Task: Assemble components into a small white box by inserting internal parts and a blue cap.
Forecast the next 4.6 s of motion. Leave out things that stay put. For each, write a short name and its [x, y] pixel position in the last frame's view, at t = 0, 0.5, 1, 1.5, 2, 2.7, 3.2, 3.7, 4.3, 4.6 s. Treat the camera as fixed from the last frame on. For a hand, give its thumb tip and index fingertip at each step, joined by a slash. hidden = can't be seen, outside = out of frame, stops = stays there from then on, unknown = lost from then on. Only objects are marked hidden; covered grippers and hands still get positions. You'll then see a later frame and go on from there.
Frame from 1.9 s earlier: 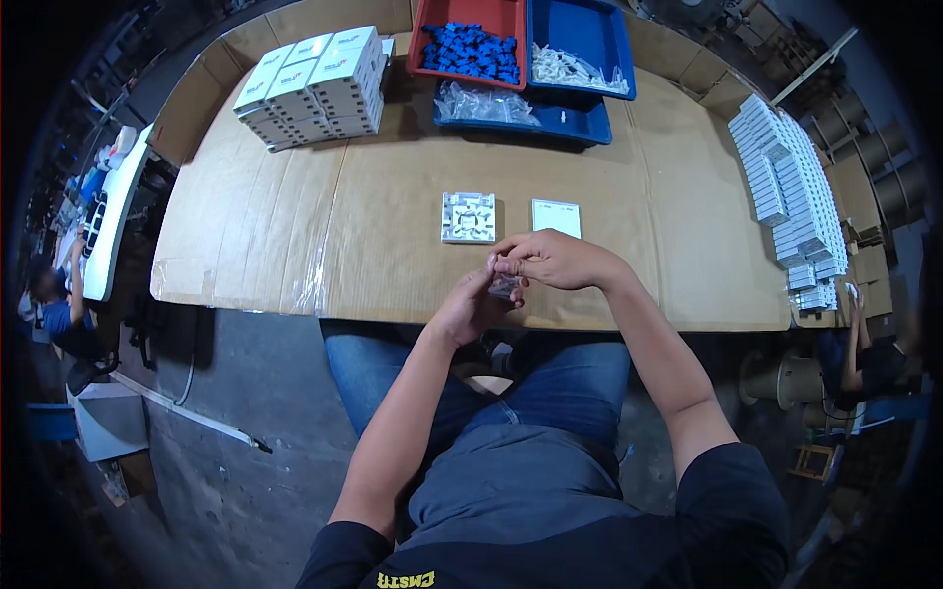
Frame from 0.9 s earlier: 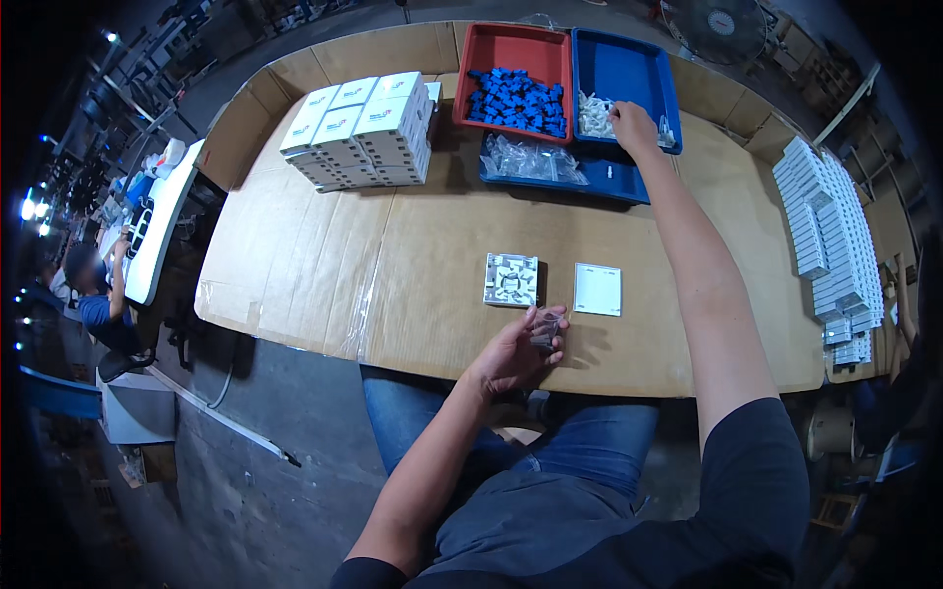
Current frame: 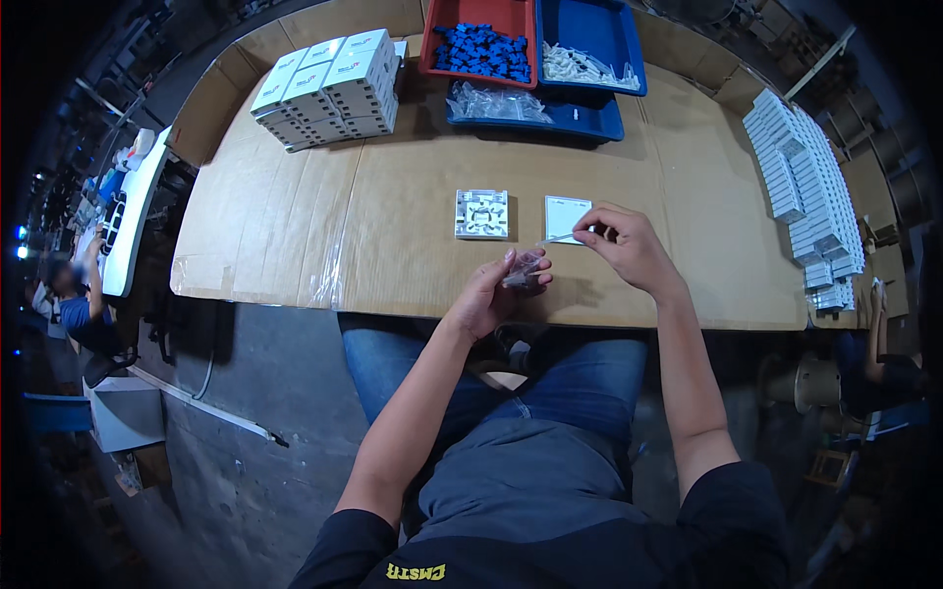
small clear plastic parts bag: [523, 269] [525, 284] [532, 273] [535, 294] [528, 300] [528, 298] [516, 284] [518, 282] [515, 291] [515, 282]
left hand: [509, 249]/[540, 254] [517, 257]/[544, 266] [530, 274]/[556, 282] [521, 283]/[521, 271] [514, 281]/[512, 279] [522, 287]/[519, 279] [486, 266]/[512, 281] [499, 277]/[503, 271] [500, 284]/[501, 276] [510, 292]/[508, 269]
right hand: [582, 237]/[583, 232] [542, 270]/[535, 263] [550, 275]/[547, 269] [543, 287]/[542, 251] [545, 284]/[540, 277] [538, 287]/[535, 279] [543, 291]/[540, 282] [538, 292]/[536, 279] [530, 301]/[528, 281] [535, 293]/[532, 273]

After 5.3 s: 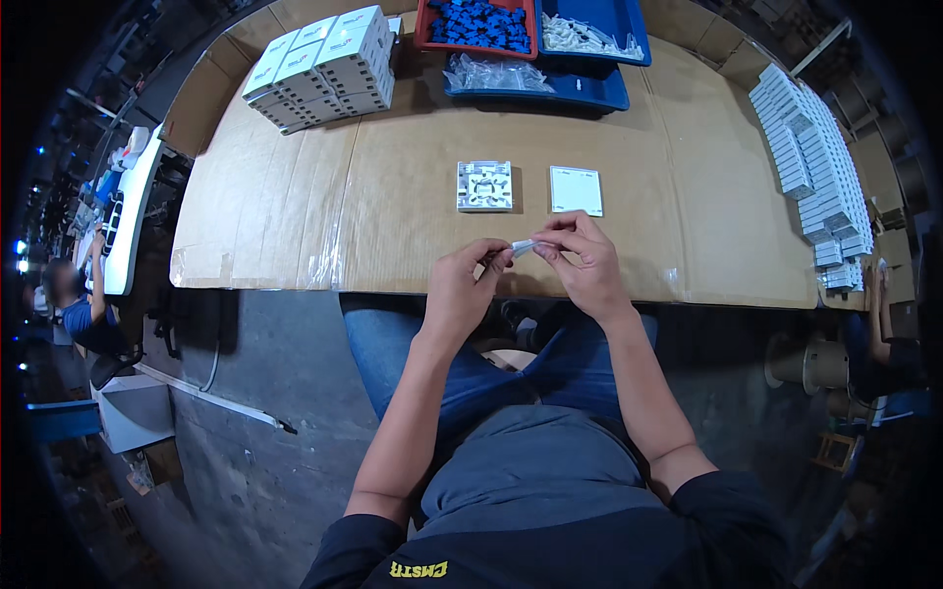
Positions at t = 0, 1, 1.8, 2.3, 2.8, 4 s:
small clear plastic parts bag: [522, 246] [484, 199] stops
left hand: [507, 259]/[506, 246] [468, 210]/[469, 193] [471, 223]/[467, 200] [472, 225]/[466, 184] [486, 220]/[457, 165] [487, 220]/[454, 165]
right hand: [542, 248]/[536, 235] [505, 194]/[503, 193] [506, 194]/[503, 193] [509, 181]/[504, 174] [510, 10]/[509, 8] [558, 42]/[559, 30]

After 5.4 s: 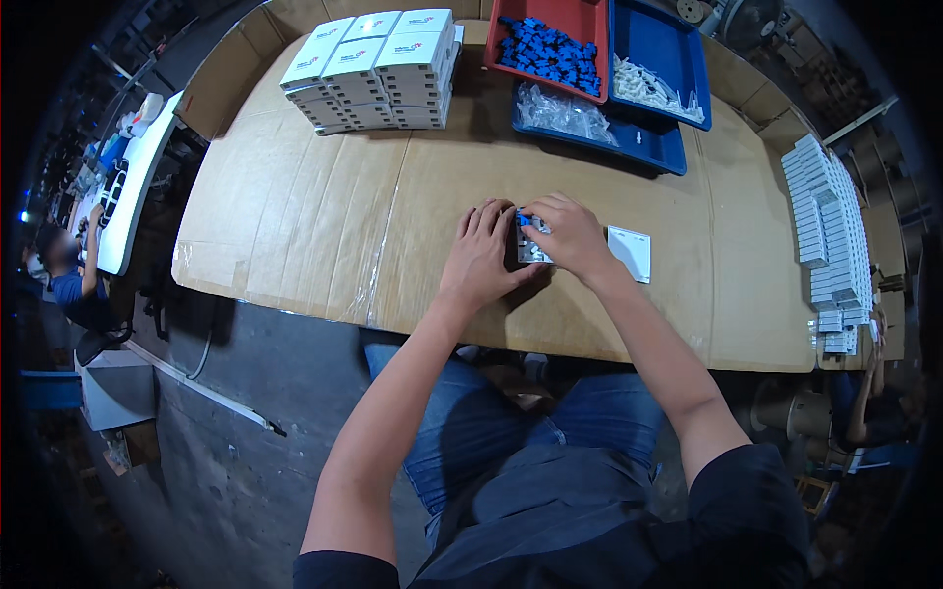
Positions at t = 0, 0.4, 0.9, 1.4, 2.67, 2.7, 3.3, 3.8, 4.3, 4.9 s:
small clear plastic parts bag: [532, 246] [532, 246] [528, 226] [544, 261] [563, 335] [563, 336] [566, 338] [566, 334] [573, 330] hidden
white square box base: [536, 239] [536, 239] [529, 227] [553, 270] [571, 342] [570, 343] [569, 346] [568, 344] [576, 342] [569, 364]
white square box lid: [629, 253] [629, 253] [645, 267] [650, 281] [592, 332] [590, 332] [577, 344] [573, 345] [580, 344] [580, 365]
small blue cap: [525, 219] [523, 219] [516, 202] [563, 247] [594, 354] [594, 354] [595, 355] [596, 355] [604, 351] hidden
left hand: [538, 266]/[514, 207] [532, 268]/[510, 205] [538, 263]/[499, 191] [536, 295]/[511, 240] [525, 309]/[581, 303] [525, 309]/[580, 302] [527, 312]/[577, 305] [531, 310]/[579, 305] [536, 310]/[582, 305] [534, 307]/[573, 305]
right hand: [528, 229]/[530, 215] [538, 245]/[531, 218] [640, 283]/[644, 263] [644, 281]/[665, 257] [599, 325]/[565, 301] [598, 328]/[565, 302] [585, 343]/[556, 315] [583, 339]/[556, 315] [594, 337]/[563, 317] [579, 391]/[561, 326]

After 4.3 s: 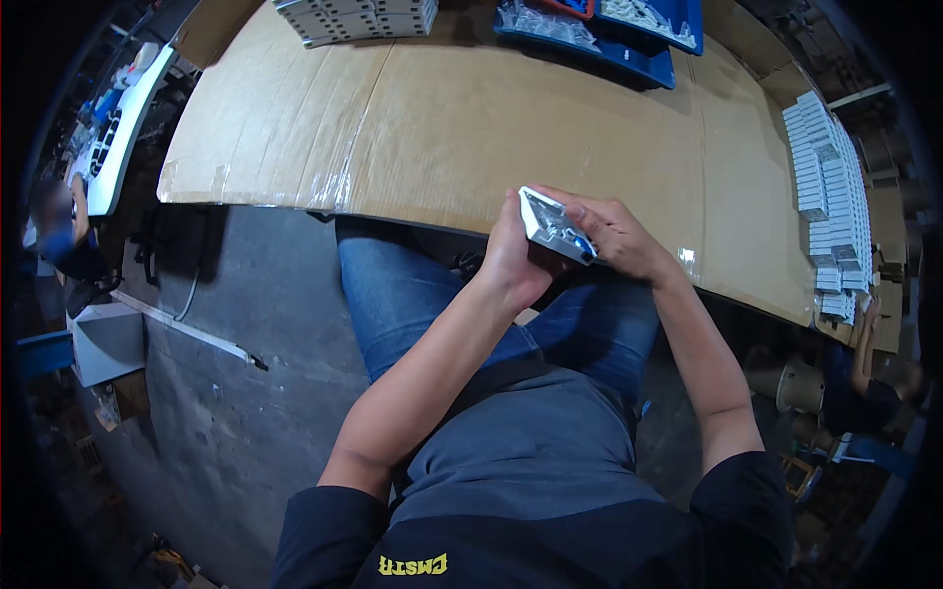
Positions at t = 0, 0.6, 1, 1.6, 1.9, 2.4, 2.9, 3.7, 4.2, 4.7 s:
white square box base: [553, 231] [541, 242] [538, 240] [526, 222] [545, 248] [566, 215] [548, 228] [564, 214] [554, 242] [554, 210]
white square box lid: [548, 205] [549, 227] [546, 227] [544, 227] [559, 252] [567, 226] [553, 238] [565, 228] [559, 248] [555, 219]
left hand: [509, 193]/[560, 195] [504, 183]/[548, 190] [501, 196]/[544, 202] [538, 232]/[538, 174] [548, 288]/[569, 185] [540, 252]/[519, 203] [525, 262]/[512, 220] [535, 261]/[515, 208] [542, 274]/[536, 237] [530, 235]/[524, 221]
right hand: [568, 210]/[537, 197] [550, 265]/[531, 195] [551, 246]/[527, 203] [549, 247]/[538, 219] [557, 279]/[540, 240] [553, 247]/[575, 170] [562, 265]/[565, 215] [584, 241]/[589, 200] [559, 266]/[565, 233] [565, 236]/[566, 206]

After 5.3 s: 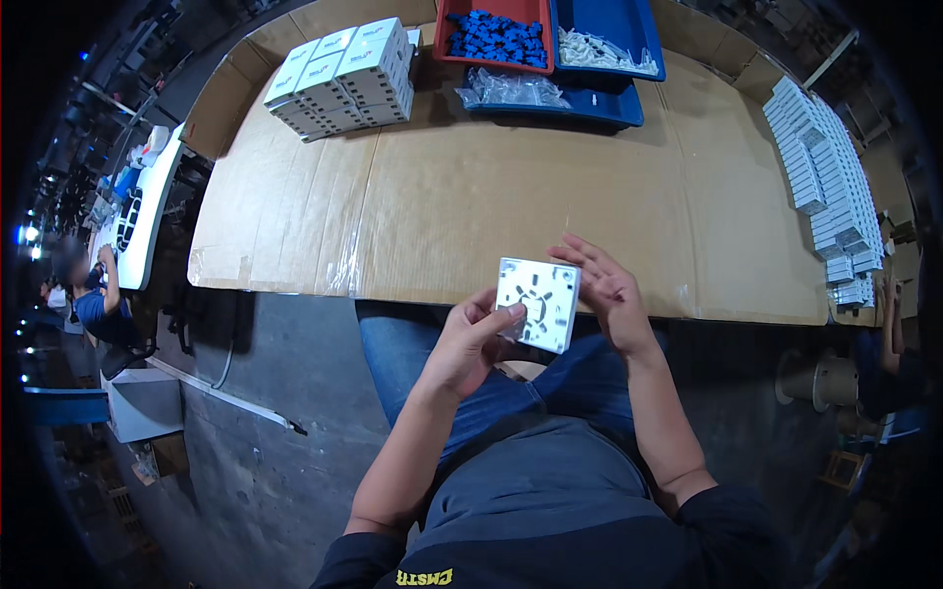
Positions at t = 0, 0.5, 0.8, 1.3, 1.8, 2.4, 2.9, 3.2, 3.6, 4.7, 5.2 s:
white square box base: [536, 305] [603, 267] [671, 246] [794, 231] [809, 214] [806, 215] [818, 223] hidden hidden hidden hidden
white square box lid: [570, 282] [610, 270] [676, 250] [794, 235] [809, 217] [807, 218] [819, 226] hidden hidden hidden hidden
left hand: [518, 303]/[529, 293] [575, 316]/[561, 256] [582, 326]/[576, 275] [660, 294]/[664, 261] [656, 298]/[655, 264] [653, 301]/[654, 266] [659, 304]/[657, 268] [666, 294]/[664, 265] [494, 211]/[492, 194] [384, 189]/[373, 178] [384, 188]/[373, 178]
right hand: [573, 288]/[565, 248] [575, 304]/[608, 224] [639, 274]/[677, 227] [775, 223]/[799, 234] [793, 210]/[805, 222] [795, 209]/[802, 222] [787, 225]/[793, 229] [738, 255]/[741, 248] [599, 246]/[596, 241] [357, 65]/[357, 57] [349, 43]/[346, 35]

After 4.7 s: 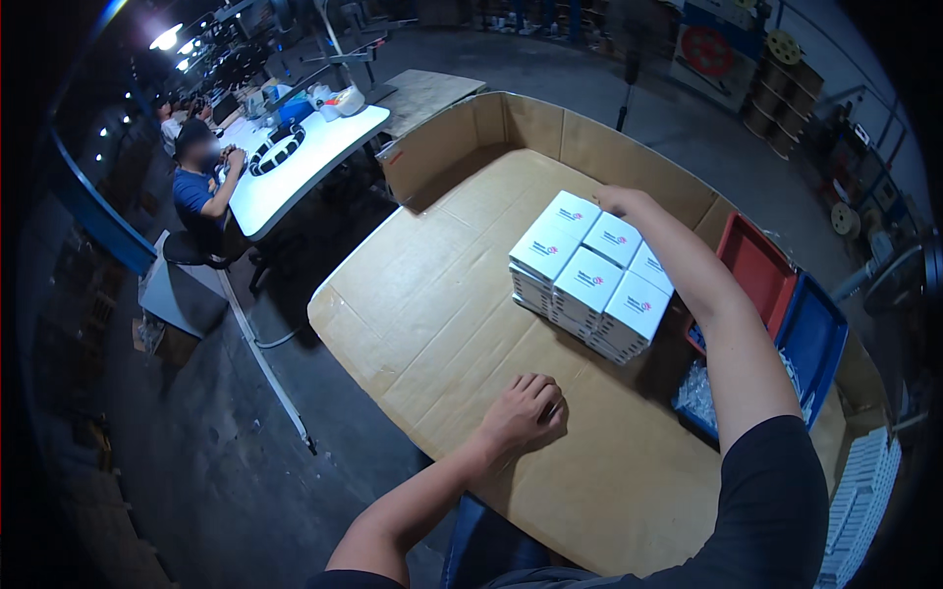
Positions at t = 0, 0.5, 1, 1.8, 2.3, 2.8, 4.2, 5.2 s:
closed white box with logo: hidden [597, 187] [750, 226] [635, 573] [637, 584] [637, 580] [629, 588] outside
left hand: [559, 411]/[556, 394] [560, 410]/[556, 393] [559, 410]/[554, 387] [645, 553]/[644, 557] [645, 563]/[656, 554] [639, 566]/[648, 562] [631, 579]/[641, 564] outside/[630, 572]
right hand: [592, 221]/[593, 206] [600, 194]/[600, 179] [760, 251]/[782, 185] [645, 574]/[660, 552] outside/[661, 574] outside/[656, 572] outside/[648, 579] outside

